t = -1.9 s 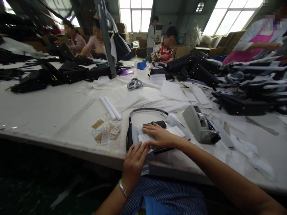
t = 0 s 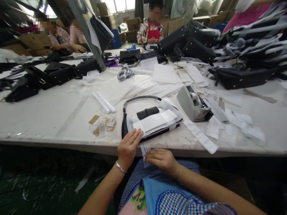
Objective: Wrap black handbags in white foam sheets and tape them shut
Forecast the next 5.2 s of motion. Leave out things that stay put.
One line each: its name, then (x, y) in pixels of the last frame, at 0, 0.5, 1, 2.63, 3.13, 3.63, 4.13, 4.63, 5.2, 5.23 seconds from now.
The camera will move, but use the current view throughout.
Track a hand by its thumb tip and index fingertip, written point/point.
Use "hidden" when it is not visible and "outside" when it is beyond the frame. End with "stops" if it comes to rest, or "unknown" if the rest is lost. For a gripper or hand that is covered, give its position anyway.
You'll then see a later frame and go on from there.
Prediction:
white foam strip: (146, 152) (139, 136) (140, 135) (141, 134) (141, 135) (139, 131) stops
piece of clear tape: hidden hidden hidden hidden hidden hidden (213, 117) (210, 119) (215, 122) (215, 123)
left hand: (138, 140)/(143, 132) (139, 140)/(143, 133) (137, 139)/(137, 133) (144, 140)/(142, 133) (143, 141)/(141, 134) (137, 141)/(140, 133) stops
right hand: (150, 161)/(146, 161) (147, 142)/(141, 144) (140, 130)/(137, 130) unknown

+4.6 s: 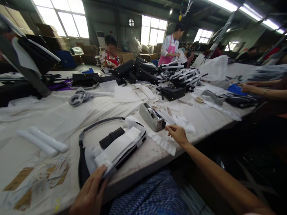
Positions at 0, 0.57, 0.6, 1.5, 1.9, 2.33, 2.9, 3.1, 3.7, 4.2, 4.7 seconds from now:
white foam strip: (105, 164) (106, 164) (106, 165) (103, 166) (101, 168) (106, 170) (106, 172) (106, 172) (108, 170) (107, 167) (105, 165)
piece of clear tape: (165, 127) (168, 129) (168, 129) (118, 177) (102, 170) (103, 168) (105, 171) (105, 171) (107, 169) (107, 167) (107, 167)
left hand: (103, 178)/(104, 166) (104, 179)/(104, 166) (104, 179)/(103, 166) (101, 178)/(100, 167) (101, 179)/(100, 167) (101, 180)/(102, 169) (101, 185)/(102, 171) (103, 176)/(99, 168) (107, 174)/(102, 168) stops
right hand: (166, 127)/(166, 129) (170, 131)/(169, 131) (170, 131)/(169, 130) (119, 176)/(123, 169) (106, 168)/(109, 162) (104, 167)/(106, 161) (105, 167)/(105, 163) (106, 167)/(105, 163) (106, 167)/(105, 162) (104, 164)/(104, 155) (99, 160)/(101, 151)

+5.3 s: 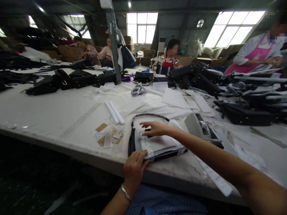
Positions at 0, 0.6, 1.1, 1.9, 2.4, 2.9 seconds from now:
black handbag with white foam wrapping: (157, 142) (157, 142) (157, 144) (162, 145) (174, 134) (160, 130)
coiled strap in clear plastic: (136, 91) (136, 91) (136, 91) (136, 91) (138, 91) (150, 106)
left hand: (149, 159)/(147, 152) (148, 160)/(153, 153) (134, 140)/(130, 134) (143, 100)/(142, 101) (143, 92)/(141, 91) (157, 99)/(153, 99)
right hand: (143, 136)/(139, 125) (141, 133)/(142, 130) (180, 133)/(181, 130) (199, 123)/(186, 122) (195, 125)/(188, 121) (185, 127)/(179, 124)

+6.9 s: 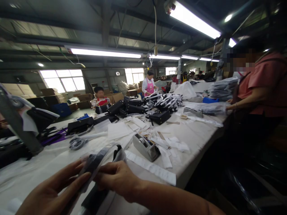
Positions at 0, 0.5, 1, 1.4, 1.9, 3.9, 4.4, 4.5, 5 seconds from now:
black handbag with white foam wrapping: (101, 188) (96, 191) (91, 199) outside (82, 214) hidden hidden hidden (97, 194)
small white wrapping band: hidden (78, 162) (70, 167) (85, 173) (81, 177) hidden hidden hidden (86, 172)
piece of clear tape: hidden hidden hidden hidden hidden (147, 142) (147, 140) (150, 142) (155, 152)
right hand: (91, 178)/(88, 178) (90, 175)/(93, 185) (92, 171)/(89, 180) (91, 182)/(87, 171) (89, 176)/(87, 170) (148, 141)/(150, 145) (148, 139)/(148, 144) (151, 141)/(151, 144) (155, 153)/(157, 156)

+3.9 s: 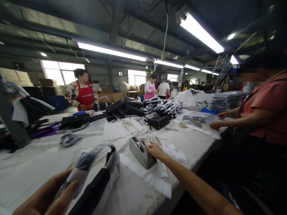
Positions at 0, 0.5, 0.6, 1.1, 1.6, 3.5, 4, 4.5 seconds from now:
black handbag with white foam wrapping: hidden hidden hidden (87, 203) (80, 210) (86, 185) (92, 188) (93, 193)
coiled strap in clear plastic: hidden hidden hidden (82, 164) (91, 163) (98, 168) (100, 171) (94, 174)
small white wrapping band: hidden hidden hidden (77, 175) (87, 173) (91, 180) (95, 185) (88, 185)
piece of clear tape: (144, 146) (145, 144) (148, 147) (152, 158) (133, 171) hidden hidden hidden
right hand: (145, 146)/(147, 150) (146, 144)/(146, 148) (150, 146)/(149, 150) (152, 159)/(154, 163) (136, 170)/(134, 169) (100, 187)/(89, 176) (92, 184)/(88, 177) (98, 180)/(87, 186)

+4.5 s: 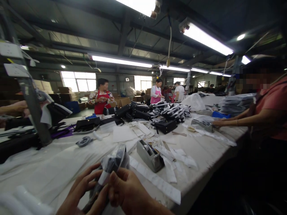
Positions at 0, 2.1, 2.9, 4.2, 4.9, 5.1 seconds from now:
black handbag with white foam wrapping: (110, 182) (92, 214) stops
coiled strap in clear plastic: (109, 168) outside outside hidden hidden hidden
small white wrapping band: (104, 178) (115, 206) hidden hidden hidden hidden
brown hang tag with string: hidden outside (89, 207) outside outside outside
left hand: (106, 186)/(101, 171) outside (91, 161)/(98, 150) (75, 199)/(83, 189) (61, 208)/(70, 191) (61, 211)/(69, 193)

